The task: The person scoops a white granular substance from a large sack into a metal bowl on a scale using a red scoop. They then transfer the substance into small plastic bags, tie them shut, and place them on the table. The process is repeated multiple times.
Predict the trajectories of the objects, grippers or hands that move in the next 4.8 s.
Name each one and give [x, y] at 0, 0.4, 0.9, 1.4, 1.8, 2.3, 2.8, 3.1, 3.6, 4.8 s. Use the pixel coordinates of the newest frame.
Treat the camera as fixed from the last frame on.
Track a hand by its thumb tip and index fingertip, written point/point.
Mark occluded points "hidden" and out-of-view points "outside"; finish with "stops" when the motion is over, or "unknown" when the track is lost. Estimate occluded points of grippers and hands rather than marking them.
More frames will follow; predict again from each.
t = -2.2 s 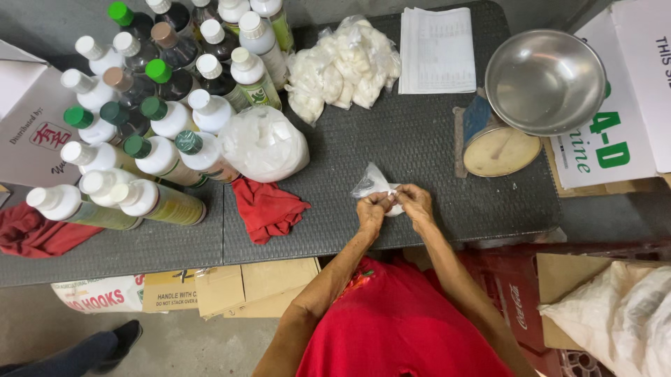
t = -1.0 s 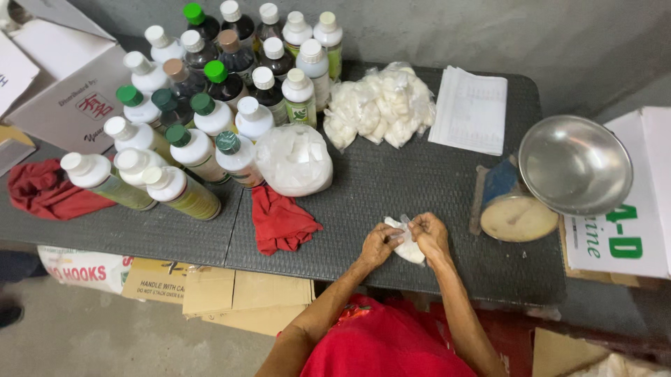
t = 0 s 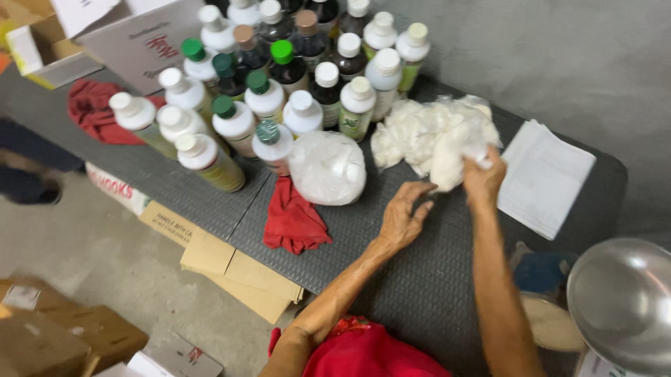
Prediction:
small filled plastic bag: [456, 158] [438, 140] [436, 149] [436, 149] [436, 149] [436, 149] [436, 149] [436, 149] [436, 149] hidden
clear open plastic bag: hidden hidden hidden hidden [312, 159] [318, 161] [321, 161] [314, 155] [219, 162] [336, 243]
left hand: [427, 207]/[430, 190] [373, 221]/[379, 212] [311, 164]/[308, 143] [309, 147]/[308, 137] [299, 156]/[297, 153] [311, 176]/[307, 166] [275, 155]/[274, 149] [246, 149]/[249, 144] [176, 170]/[169, 163] [346, 230]/[342, 214]
right hand: [464, 155]/[474, 148] [428, 154]/[444, 133] [350, 219]/[348, 205] [372, 229]/[369, 220] [328, 212]/[324, 202] [340, 166]/[343, 164] [372, 172]/[373, 171] [385, 167]/[387, 167] [364, 164]/[368, 157] [389, 250]/[387, 250]

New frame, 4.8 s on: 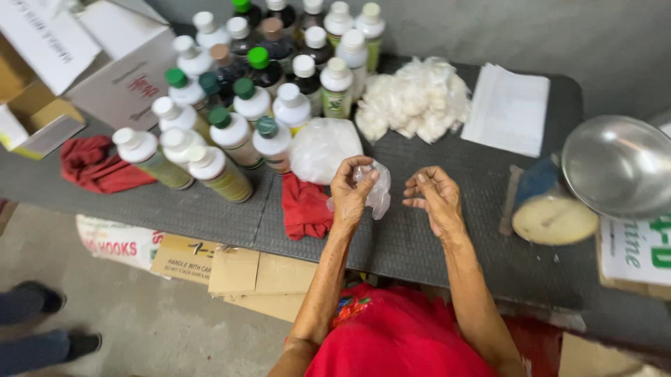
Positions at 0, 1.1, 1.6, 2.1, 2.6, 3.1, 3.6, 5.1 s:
clear open plastic bag: [372, 188] [543, 335] [565, 376] outside outside outside outside outside
left hand: [377, 174]/[369, 162] [532, 300]/[538, 291] [506, 348]/[509, 342] [544, 373]/[551, 368] [525, 358]/[535, 358] outside outside outside
right hand: [419, 178]/[417, 180] [573, 352]/[569, 344] outside/[621, 376] outside outside outside outside outside

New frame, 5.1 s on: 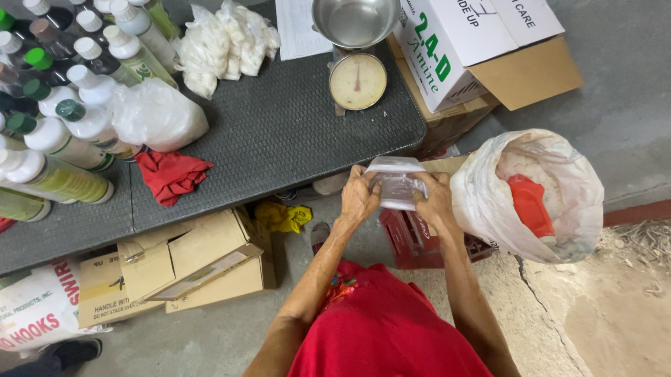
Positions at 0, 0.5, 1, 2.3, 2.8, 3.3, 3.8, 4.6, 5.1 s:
clear open plastic bag: [396, 182] [398, 159] [372, 20] outside outside outside outside stops
red plastic scoop: [529, 205] [529, 205] [529, 205] [529, 205] [529, 205] [529, 205] [529, 205] [512, 189] [536, 220]
left hand: [378, 184]/[380, 170] [378, 160]/[388, 139] [350, 29]/[348, 3] [325, 12]/[312, 1] outside outside outside [470, 175]/[468, 145] [464, 180]/[461, 169]
right hand: [417, 194]/[411, 175] [411, 167]/[413, 142] [391, 32]/outside [367, 38]/[365, 29] [386, 28]/[372, 18] [364, 22]/[359, 17] [420, 30]/[420, 15] [514, 203]/[523, 198] [558, 228]/[552, 221]

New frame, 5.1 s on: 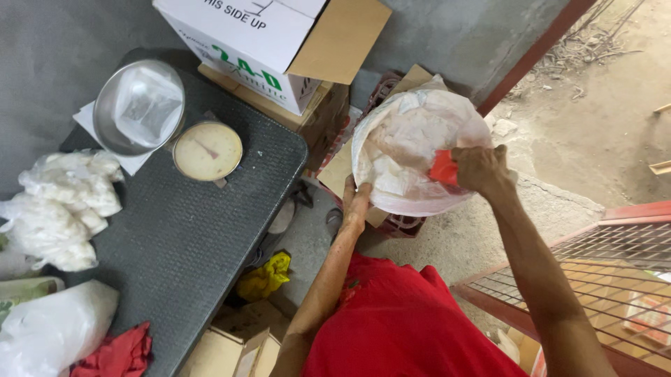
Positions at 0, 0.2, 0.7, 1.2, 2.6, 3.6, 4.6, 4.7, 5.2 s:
red plastic scoop: [445, 169] [438, 168] [460, 163] [429, 166] [409, 152] [434, 162] [449, 164] [449, 170] [416, 163]
large white sack: [421, 152] [420, 150] [436, 139] [422, 154] [422, 160] [413, 150] [418, 149] [415, 155] [422, 152]
left hand: [367, 185]/[360, 174] [373, 161]/[365, 153] [423, 138]/[406, 123] [355, 192]/[359, 182] [377, 195]/[363, 166] [362, 154]/[346, 125] [379, 154]/[366, 123] [369, 155]/[356, 125] [378, 153]/[367, 125]
right hand: [462, 168]/[454, 164] [458, 171]/[450, 163] [475, 166]/[474, 161] [450, 167]/[446, 164] [410, 162]/[416, 160] [447, 172]/[450, 168] [462, 177]/[472, 176] [464, 176]/[475, 175] [430, 170]/[437, 165]

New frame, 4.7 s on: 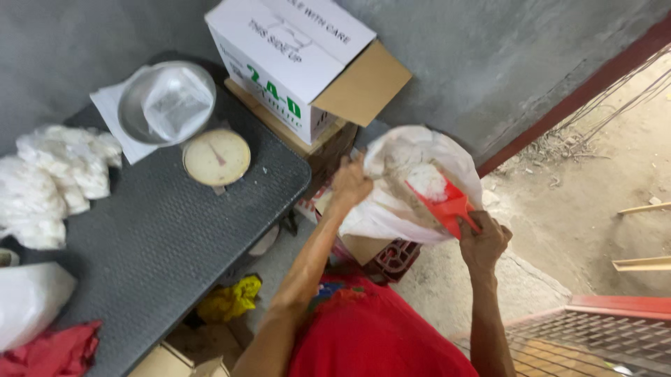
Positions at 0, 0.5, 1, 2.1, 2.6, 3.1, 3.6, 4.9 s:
clear open plastic bag: [175, 104] [175, 104] [175, 104] [175, 104] [168, 88] [176, 92] [180, 97] [161, 96]
red plastic scoop: [447, 205] [417, 192] [435, 196] [410, 149] [283, 102] [194, 90] [158, 77] [130, 58]
large white sack: [416, 185] [423, 184] [411, 181] [403, 179] stops
left hand: [375, 175]/[369, 144] [385, 175]/[380, 147] [359, 179]/[340, 153] [276, 155]/[273, 134] [153, 106]/[124, 81] [155, 91]/[157, 91] [154, 87]/[159, 93] [133, 76]/[136, 73]
right hand: [460, 213]/[470, 214] [430, 201]/[437, 198] [450, 207]/[459, 207] [430, 163]/[440, 164] [303, 106]/[309, 102] [212, 87]/[217, 79] [170, 67]/[161, 58] [129, 38]/[124, 44]

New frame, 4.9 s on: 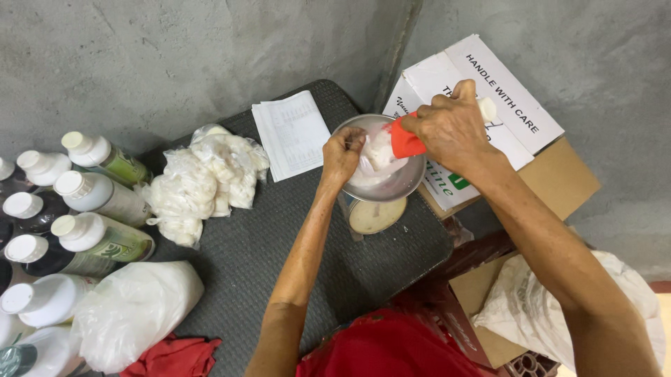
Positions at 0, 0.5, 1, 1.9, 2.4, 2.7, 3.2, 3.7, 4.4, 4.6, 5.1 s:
red plastic scoop: [406, 138] [401, 147] [482, 160] [627, 335] [601, 327] [573, 317] [622, 328] [669, 325] [626, 286] [571, 242] [428, 153]
large white sack: [566, 312] [566, 312] [566, 312] [592, 320] [594, 321] [590, 321] [586, 314] [605, 314] [573, 316] stops
left hand: [361, 136]/[361, 132] [354, 135]/[353, 125] [354, 140]/[343, 124] [579, 338]/[564, 288] [565, 347]/[573, 298] [567, 348]/[572, 298] [555, 339]/[552, 293] [592, 345]/[564, 302] [530, 301]/[540, 283] [442, 243]/[437, 222] [361, 134]/[345, 126]
right hand: [418, 122]/[406, 124] [424, 138]/[411, 134] [511, 171]/[519, 167] [640, 354]/[655, 350] [626, 337]/[619, 335] [585, 334]/[591, 325] [646, 350]/[655, 343] outside [666, 308]/outside [609, 259]/[620, 254] [450, 157]/[455, 144]

